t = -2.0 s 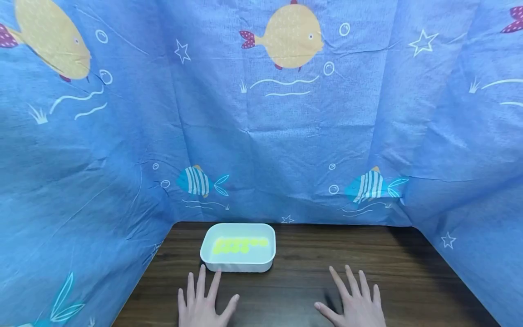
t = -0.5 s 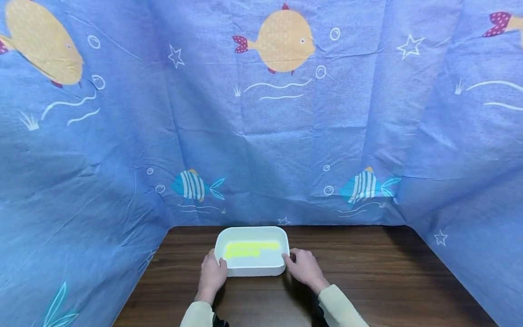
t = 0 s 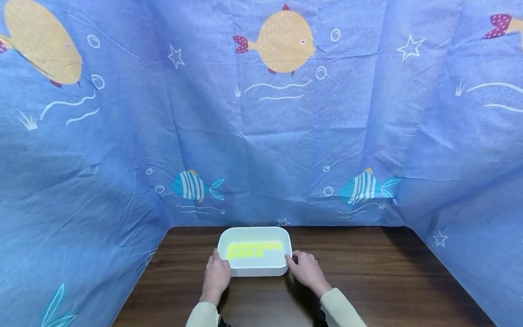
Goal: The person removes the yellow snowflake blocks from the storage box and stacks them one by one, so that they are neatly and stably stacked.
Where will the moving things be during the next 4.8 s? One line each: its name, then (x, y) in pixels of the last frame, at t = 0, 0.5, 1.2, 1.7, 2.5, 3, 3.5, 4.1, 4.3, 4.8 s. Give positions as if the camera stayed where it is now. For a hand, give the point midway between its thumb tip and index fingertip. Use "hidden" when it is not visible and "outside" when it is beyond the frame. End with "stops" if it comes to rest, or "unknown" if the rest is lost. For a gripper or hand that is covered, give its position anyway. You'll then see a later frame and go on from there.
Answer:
yellow snowflake block: (260, 253) (260, 253) (260, 253) hidden hidden (262, 252) (263, 248) (323, 232) (343, 241) (348, 249)
right hand: (288, 259) (289, 254) (265, 247) (260, 257) (261, 257) (260, 256) (263, 250) (325, 235) (345, 244) (355, 254)

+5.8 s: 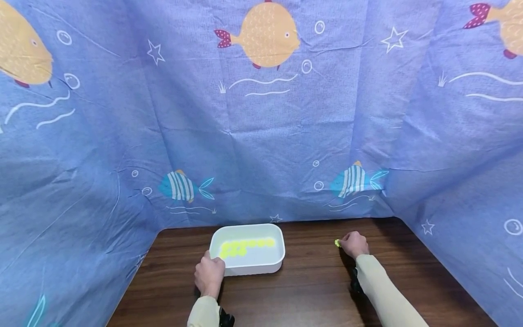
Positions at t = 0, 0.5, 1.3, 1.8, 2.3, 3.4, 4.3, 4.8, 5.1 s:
yellow snowflake block: (263, 243) (263, 243) (263, 243) (263, 243) (263, 243) (257, 244) (257, 251) (256, 250) (282, 223)
right hand: (344, 246) (345, 247) (303, 227) (262, 227) (263, 240) (262, 248) (260, 253) (259, 247) (285, 224)

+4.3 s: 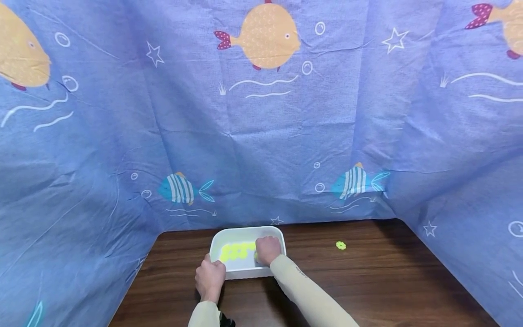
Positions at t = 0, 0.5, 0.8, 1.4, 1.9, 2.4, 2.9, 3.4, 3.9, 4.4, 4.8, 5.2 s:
yellow snowflake block: (257, 253) (257, 253) (283, 226) (337, 236) (341, 242) stops
right hand: (261, 256) (260, 250) (286, 226) (342, 237) (347, 243) (348, 245) (348, 245) (350, 249) (350, 249) (351, 249) (350, 248) (335, 238)

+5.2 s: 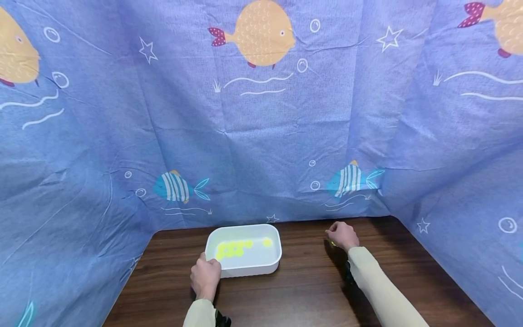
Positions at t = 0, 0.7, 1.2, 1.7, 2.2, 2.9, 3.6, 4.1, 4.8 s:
yellow snowflake block: (239, 253) (239, 253) (239, 253) (239, 253) (247, 252) (253, 246) (294, 206) (339, 231) (338, 240)
right hand: (331, 236) (276, 221) (249, 239) (251, 256) (253, 256) (254, 252) (298, 206) (347, 233) (345, 241)

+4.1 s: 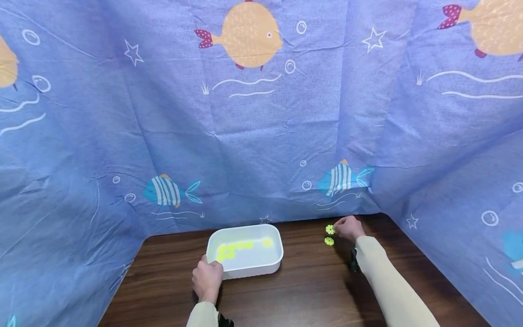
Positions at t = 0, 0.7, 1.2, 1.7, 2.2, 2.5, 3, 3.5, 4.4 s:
yellow snowflake block: (330, 230) (329, 239) (329, 239) (329, 240) (328, 240) (328, 240) (328, 240) (328, 239) hidden
right hand: (339, 232) (337, 239) (337, 241) (338, 242) (337, 243) (338, 244) (340, 243) (337, 243) (292, 221)

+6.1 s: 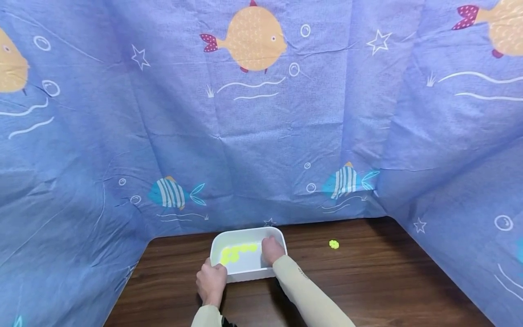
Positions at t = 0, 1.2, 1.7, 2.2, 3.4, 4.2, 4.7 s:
yellow snowflake block: hidden (268, 226) (308, 213) (329, 232) (334, 242) stops
right hand: (267, 251) (269, 227) (311, 214) (336, 234) (342, 243) stops

